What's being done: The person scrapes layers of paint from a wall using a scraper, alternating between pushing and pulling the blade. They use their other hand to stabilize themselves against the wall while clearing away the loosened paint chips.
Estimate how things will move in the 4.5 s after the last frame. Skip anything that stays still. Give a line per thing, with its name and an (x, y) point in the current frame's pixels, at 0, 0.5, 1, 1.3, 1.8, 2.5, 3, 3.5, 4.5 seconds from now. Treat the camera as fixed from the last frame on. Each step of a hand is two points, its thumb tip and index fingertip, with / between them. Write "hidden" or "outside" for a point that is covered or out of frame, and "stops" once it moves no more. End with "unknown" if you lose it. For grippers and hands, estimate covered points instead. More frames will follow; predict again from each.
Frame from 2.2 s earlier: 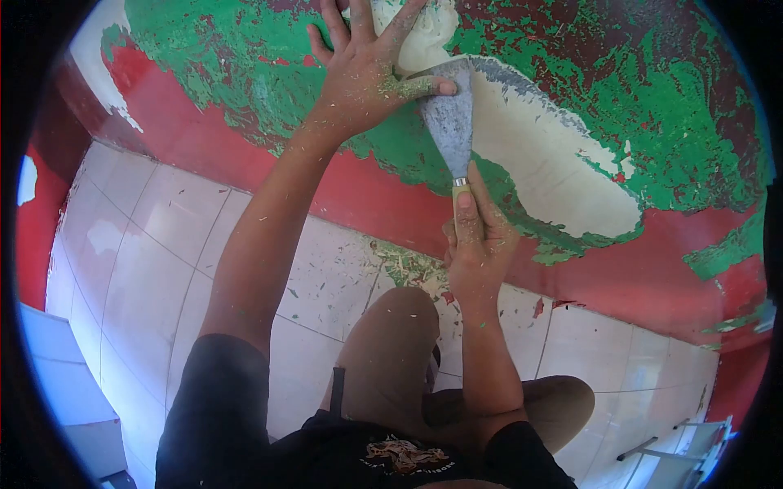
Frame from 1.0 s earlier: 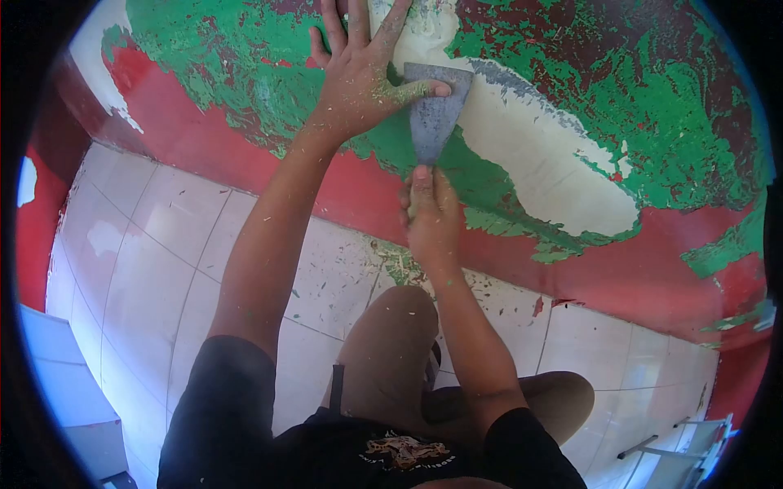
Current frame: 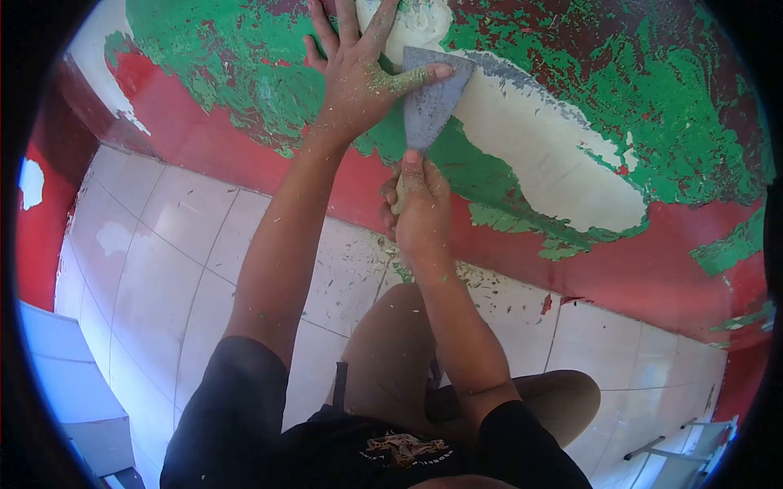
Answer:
metal paint scraper with yellow-green handle: (422, 127) (426, 125) (445, 148) (440, 147) (453, 146) (465, 143) (466, 130) (463, 145) (454, 143)
right hand: (410, 147)/(398, 178) (416, 143)/(405, 171) (440, 197)/(460, 160) (431, 196)/(447, 164) (455, 196)/(468, 164) (471, 185)/(485, 158) (476, 172)/(490, 148) (466, 188)/(478, 162) (454, 185)/(467, 161)

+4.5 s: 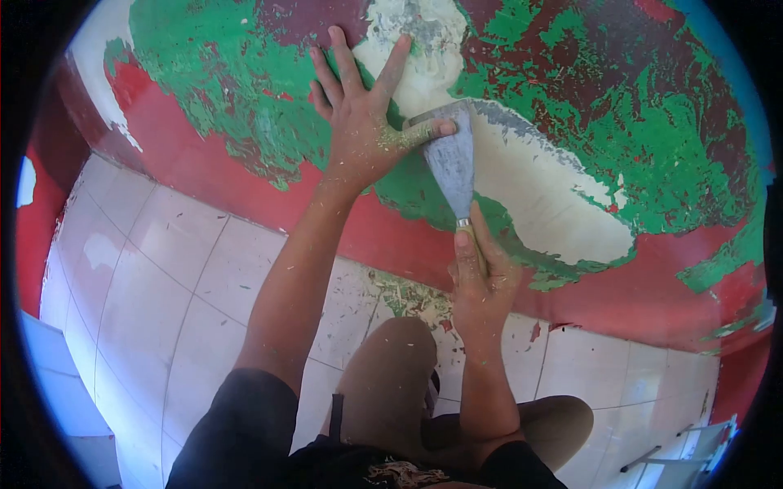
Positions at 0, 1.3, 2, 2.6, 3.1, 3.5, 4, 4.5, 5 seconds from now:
right hand: (457, 232)/(467, 206) (475, 236)/(484, 205) (475, 234)/(482, 207) (476, 229)/(484, 200) (465, 226)/(473, 196) (470, 220)/(479, 194) (464, 230)/(477, 200) (448, 234)/(462, 201) (464, 231)/(476, 201)

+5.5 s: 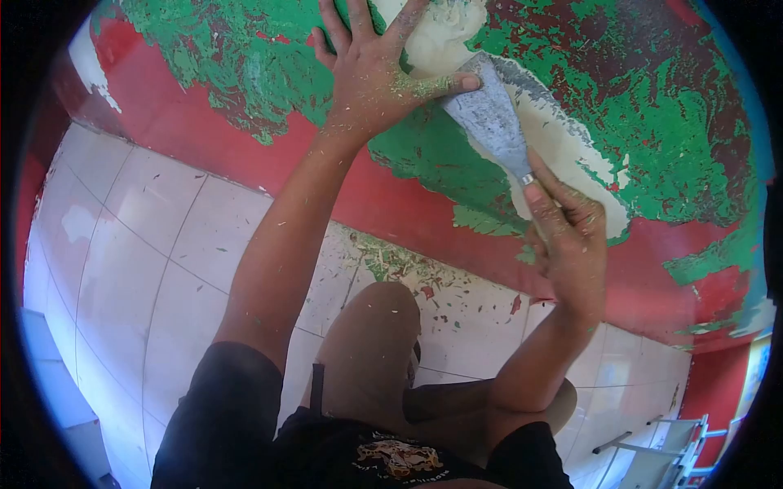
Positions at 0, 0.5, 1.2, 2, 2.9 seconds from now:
metal paint scraper with yellow-green handle: (509, 150) (489, 152) (476, 152) (504, 147) (580, 171)
right hand: (534, 180)/(532, 151) (497, 190)/(502, 158) (483, 190)/(495, 158) (531, 187)/(520, 160) (580, 230)/(542, 210)

